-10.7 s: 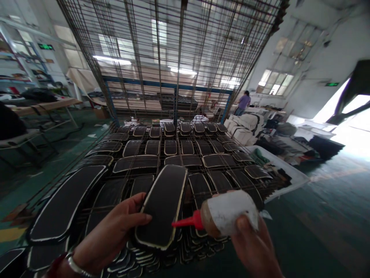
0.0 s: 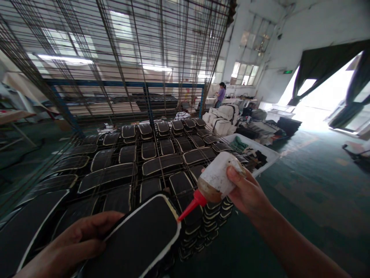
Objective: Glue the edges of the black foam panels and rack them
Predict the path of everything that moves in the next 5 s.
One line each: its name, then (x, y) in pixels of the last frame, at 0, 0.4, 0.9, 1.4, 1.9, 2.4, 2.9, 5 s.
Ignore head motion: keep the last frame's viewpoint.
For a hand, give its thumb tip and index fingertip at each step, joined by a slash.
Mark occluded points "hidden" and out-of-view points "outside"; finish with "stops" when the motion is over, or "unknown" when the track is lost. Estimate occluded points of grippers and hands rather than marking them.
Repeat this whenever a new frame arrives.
glue bottle with red nozzle: (217, 179) (215, 172) (207, 180) (199, 200) (197, 220) (207, 203) (208, 208) (190, 201)
black foam panel: (136, 243) (143, 225) (140, 225) (131, 236) (127, 233) (130, 210) (137, 196) hidden
left hand: (108, 244)/(123, 220) (118, 240)/(124, 217) (129, 235)/(128, 213) (124, 226)/(128, 207) (119, 217)/(121, 202) (111, 211)/(108, 204) (120, 205)/(114, 201) unknown
right hand: (229, 167)/(220, 164) (225, 161)/(222, 160) (217, 170)/(214, 167) (210, 189)/(205, 179) (212, 213)/(203, 192) (220, 200)/(213, 183) (223, 211)/(214, 191) (204, 190)/(189, 189)

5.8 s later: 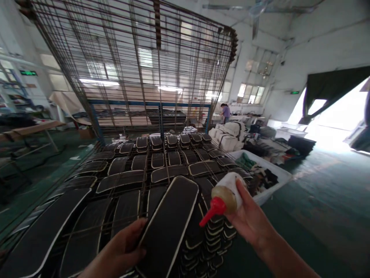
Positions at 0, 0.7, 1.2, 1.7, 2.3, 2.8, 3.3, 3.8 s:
glue bottle with red nozzle: (227, 195) (233, 189) (228, 190) (217, 205) (216, 223) (218, 247) (216, 237) (206, 187)
black foam panel: (169, 224) hidden hidden (152, 239) (153, 238) (151, 226) (148, 220) (168, 234)
right hand: (235, 181)/(228, 179) (246, 178)/(239, 174) (239, 181)/(235, 178) (228, 196)/(223, 192) (227, 220)/(219, 203) (238, 262)/(223, 218) (227, 243)/(220, 213) (214, 182)/(214, 179)

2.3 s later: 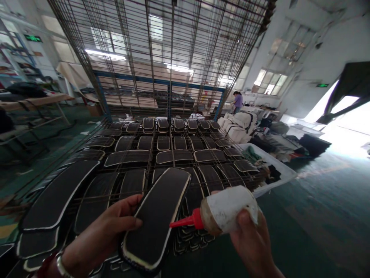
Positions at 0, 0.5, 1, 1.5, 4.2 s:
glue bottle with red nozzle: (224, 211) (228, 235) (223, 224) (215, 175) hidden
black foam panel: (158, 215) (157, 204) (153, 198) (172, 213) hidden
left hand: (148, 223)/(156, 202) (148, 214)/(153, 196) (148, 207)/(149, 193) (163, 233)/(168, 209) unknown
right hand: (239, 211)/(228, 192) (253, 256)/(234, 208) (237, 233)/(228, 202) (226, 171)/(224, 167) unknown

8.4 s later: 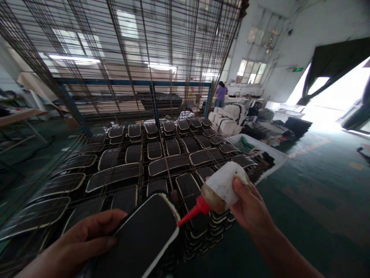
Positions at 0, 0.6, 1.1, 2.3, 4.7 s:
glue bottle with red nozzle: (221, 188) (217, 183) (209, 205) (217, 198) (194, 219)
black foam panel: hidden (143, 233) (138, 240) (129, 208) (169, 198)
right hand: (234, 177)/(226, 171) (229, 174)/(225, 170) (221, 197)/(216, 185) (231, 197)/(228, 174) (209, 208)/(189, 202)

